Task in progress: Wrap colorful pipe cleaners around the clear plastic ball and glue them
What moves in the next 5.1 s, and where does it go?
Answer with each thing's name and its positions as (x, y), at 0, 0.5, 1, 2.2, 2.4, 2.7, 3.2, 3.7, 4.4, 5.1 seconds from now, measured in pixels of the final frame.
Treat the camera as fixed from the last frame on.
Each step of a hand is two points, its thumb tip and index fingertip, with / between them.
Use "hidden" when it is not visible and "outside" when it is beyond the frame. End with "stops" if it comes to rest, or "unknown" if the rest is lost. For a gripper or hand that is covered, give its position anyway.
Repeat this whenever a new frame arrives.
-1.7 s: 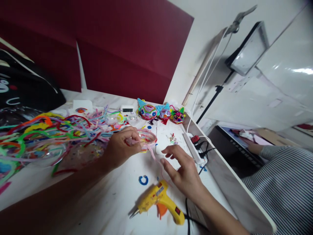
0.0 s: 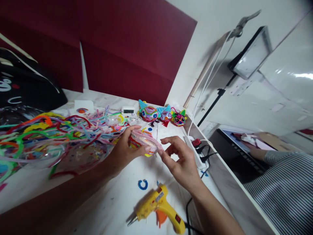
clear plastic ball wrapped in colorful pipe cleaners: (144, 142) (144, 143) (139, 140) (140, 143) (140, 144) (140, 145) (142, 144) (141, 144) (142, 143) (147, 148)
pink pipe cleaner: (160, 148) (160, 142) (166, 140) (174, 142) (174, 142) (177, 153) (164, 166) (168, 182) (173, 184) (172, 177)
left hand: (151, 145)/(141, 128) (149, 147)/(141, 132) (146, 147)/(137, 122) (139, 148)/(145, 125) (140, 148)/(145, 124) (143, 149)/(145, 124) (146, 149)/(145, 126) (146, 149)/(143, 129) (149, 150)/(142, 130) (142, 138)/(146, 143)
right hand: (160, 151)/(160, 145) (164, 147)/(162, 149) (172, 144)/(171, 148) (184, 146)/(182, 150) (182, 146)/(181, 151) (165, 159)/(163, 153) (158, 152)/(155, 163) (152, 151)/(155, 160) (153, 150)/(157, 156) (159, 149)/(157, 153)

